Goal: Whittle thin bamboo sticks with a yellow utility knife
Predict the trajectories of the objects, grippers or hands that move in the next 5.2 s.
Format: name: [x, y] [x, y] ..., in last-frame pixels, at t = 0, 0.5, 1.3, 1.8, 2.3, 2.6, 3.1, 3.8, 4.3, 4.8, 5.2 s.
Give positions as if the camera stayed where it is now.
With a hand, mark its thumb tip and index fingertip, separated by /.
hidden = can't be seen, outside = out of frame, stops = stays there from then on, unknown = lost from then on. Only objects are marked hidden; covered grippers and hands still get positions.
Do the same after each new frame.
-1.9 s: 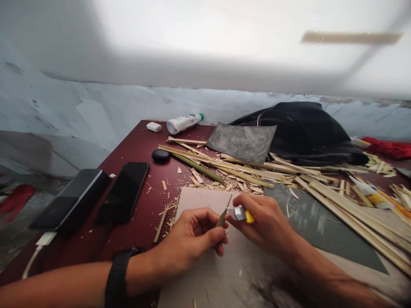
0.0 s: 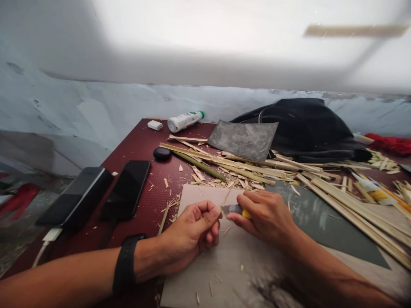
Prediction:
yellow utility knife: [243, 211] [240, 217] [240, 217] [245, 213] [238, 216] [242, 201] [258, 206] [265, 208] [271, 209] [259, 250] [252, 236]
small leaf-shaped bamboo piece: [220, 213] [219, 219] [220, 219] [220, 219] [217, 219] [217, 214] [220, 217] [229, 221] [225, 217] [217, 215] [220, 224]
left hand: [222, 210]/[217, 224] [224, 213]/[218, 226] [225, 213]/[220, 225] [224, 212]/[218, 226] [224, 210]/[217, 221] [220, 212]/[214, 225] [220, 213]/[215, 226] [228, 227]/[240, 238] [223, 224]/[227, 223] [220, 216]/[218, 220] [222, 220]/[215, 227]
right hand: [230, 213]/[247, 210] [226, 225]/[242, 218] [225, 222]/[241, 218] [229, 219]/[246, 215] [224, 222]/[241, 215] [234, 202]/[249, 203] [238, 206]/[239, 192] [245, 206]/[249, 209] [250, 206]/[252, 209] [239, 238]/[247, 241] [247, 268]/[249, 235]

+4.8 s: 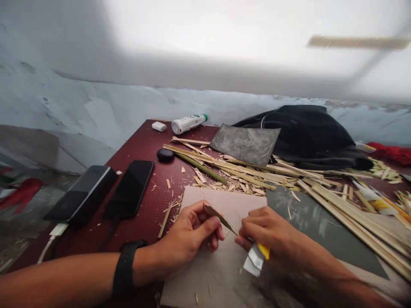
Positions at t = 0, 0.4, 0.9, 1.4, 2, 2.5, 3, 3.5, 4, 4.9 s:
yellow utility knife: [259, 254] [252, 239] [251, 229] [247, 231] [247, 226] [247, 222] [246, 225] [250, 203] [255, 216] [244, 230]
small leaf-shaped bamboo piece: [218, 217] [221, 226] [223, 240] [225, 237] [221, 233] [219, 232] [220, 236] [224, 239] [220, 234] [221, 233]
left hand: [221, 218]/[219, 223] [224, 222]/[216, 229] [229, 235]/[223, 238] [229, 238]/[224, 244] [226, 229]/[222, 239] [229, 241]/[222, 248] [227, 231]/[222, 240] [229, 235]/[223, 242] [230, 232]/[220, 235] [227, 229]/[222, 238]
right hand: [239, 241]/[247, 245] [247, 270]/[249, 238] [240, 244]/[250, 231] [234, 246]/[248, 235] [234, 235]/[247, 229] [237, 217]/[252, 219] [237, 236]/[246, 230] [242, 207]/[256, 213] [240, 226]/[241, 210] [232, 243]/[247, 233]

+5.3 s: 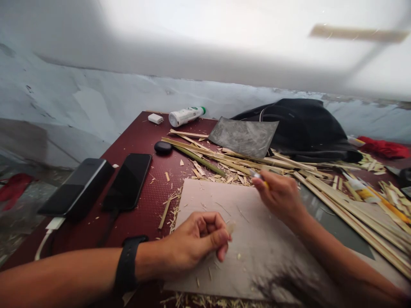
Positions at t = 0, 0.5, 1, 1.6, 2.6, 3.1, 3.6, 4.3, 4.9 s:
yellow utility knife: [262, 181] [241, 218] [253, 195] [258, 205] [247, 198] [245, 221] [245, 226] [251, 211] [258, 240]
small leaf-shaped bamboo piece: [225, 233] [219, 223] [224, 226] [226, 224] [230, 248] [226, 241] [228, 245] [226, 245] [229, 236]
left hand: [230, 226]/[223, 235] [227, 215]/[222, 226] [228, 219]/[225, 232] [229, 226]/[237, 234] [231, 235]/[224, 236] [228, 232]/[223, 229] [228, 235]/[225, 238] [232, 238]/[226, 239] [231, 237]/[227, 236]
right hand: [249, 190]/[261, 199] [229, 225]/[241, 219] [245, 197]/[247, 196] [240, 202]/[243, 209] [237, 204]/[251, 208] [236, 233]/[243, 222] [238, 241]/[249, 228] [245, 221]/[248, 212] [242, 229]/[234, 223]

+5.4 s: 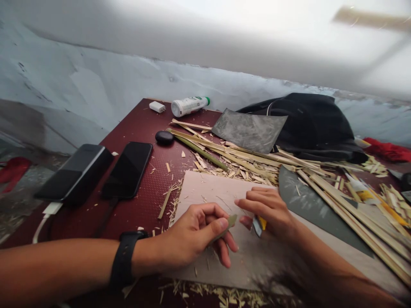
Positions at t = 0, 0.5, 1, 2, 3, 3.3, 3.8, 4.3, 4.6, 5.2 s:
yellow utility knife: [259, 223] [262, 236] [248, 223] [241, 219] [238, 204] [243, 199] [238, 214] [239, 210] [255, 184] [241, 217]
small leaf-shaped bamboo piece: [227, 223] [229, 226] [228, 220] [223, 219] [218, 207] [219, 210] [219, 217] stops
left hand: [229, 220]/[229, 229] [233, 223]/[231, 233] [233, 223]/[225, 218] [229, 216]/[222, 213] [225, 209]/[219, 213] [224, 209]/[219, 215] [229, 219]/[220, 214] [228, 212]/[217, 213] [227, 214]/[222, 220] [224, 213]/[219, 221]
right hand: [242, 218]/[235, 205] [241, 223]/[233, 215] [240, 242]/[240, 218] [229, 230]/[245, 220] [239, 193]/[252, 200] [236, 202]/[250, 202] [226, 224]/[241, 219] [226, 217]/[242, 213] [244, 187]/[257, 195] [231, 226]/[243, 218]

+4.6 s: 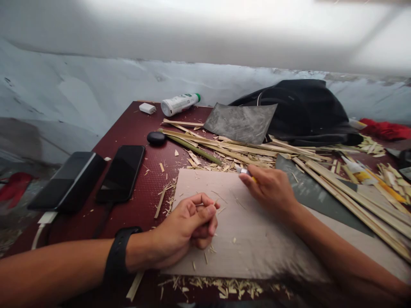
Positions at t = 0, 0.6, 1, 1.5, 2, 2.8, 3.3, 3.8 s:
yellow utility knife: [249, 175] [236, 209] [239, 214] [253, 166] [237, 211] [235, 204] [240, 205] [233, 207]
small leaf-shaped bamboo piece: [213, 209] [212, 208] [216, 213] [218, 220] [214, 212] [212, 206] [215, 212] [215, 212]
left hand: [219, 207]/[215, 213] [217, 206]/[212, 214] [220, 213]/[218, 211] [220, 219]/[218, 219] [216, 210]/[216, 209] [215, 210]/[212, 212] [218, 212]/[214, 210] [218, 212]/[214, 210]
right hand: [237, 179]/[251, 185] [226, 218]/[239, 209] [227, 226]/[240, 214] [242, 177]/[257, 186] [227, 224]/[240, 213] [225, 202]/[241, 199] [226, 215]/[242, 208] [221, 217]/[237, 208]

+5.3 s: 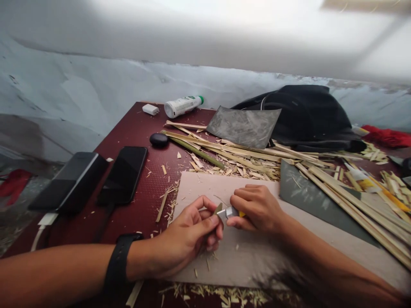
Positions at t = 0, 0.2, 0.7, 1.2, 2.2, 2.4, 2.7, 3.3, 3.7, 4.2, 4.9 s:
yellow utility knife: [237, 212] [236, 214] [240, 187] [242, 201] [237, 221] [236, 218] [241, 189] [242, 200] [244, 202] [239, 217] [246, 217]
small leaf-shaped bamboo piece: [216, 214] [217, 214] [220, 228] [217, 218] [216, 232] [214, 234] [222, 240] [217, 218] [218, 220] [218, 220] [218, 223]
left hand: [221, 217]/[215, 214] [217, 213]/[214, 216] [221, 217]/[218, 224] [218, 215]/[215, 217] [223, 222]/[217, 220] [223, 219]/[218, 218] [224, 230]/[219, 228] [222, 218]/[219, 218] [221, 214]/[219, 217] [221, 217]/[218, 220] [221, 222]/[220, 211]
right hand: [227, 224]/[240, 213] [225, 226]/[239, 215] [231, 196]/[244, 198] [230, 206]/[245, 206] [228, 236]/[240, 220] [227, 232]/[241, 218] [234, 195]/[247, 198] [233, 204]/[247, 206] [233, 209]/[249, 209] [231, 231]/[243, 217] [231, 217]/[229, 198]

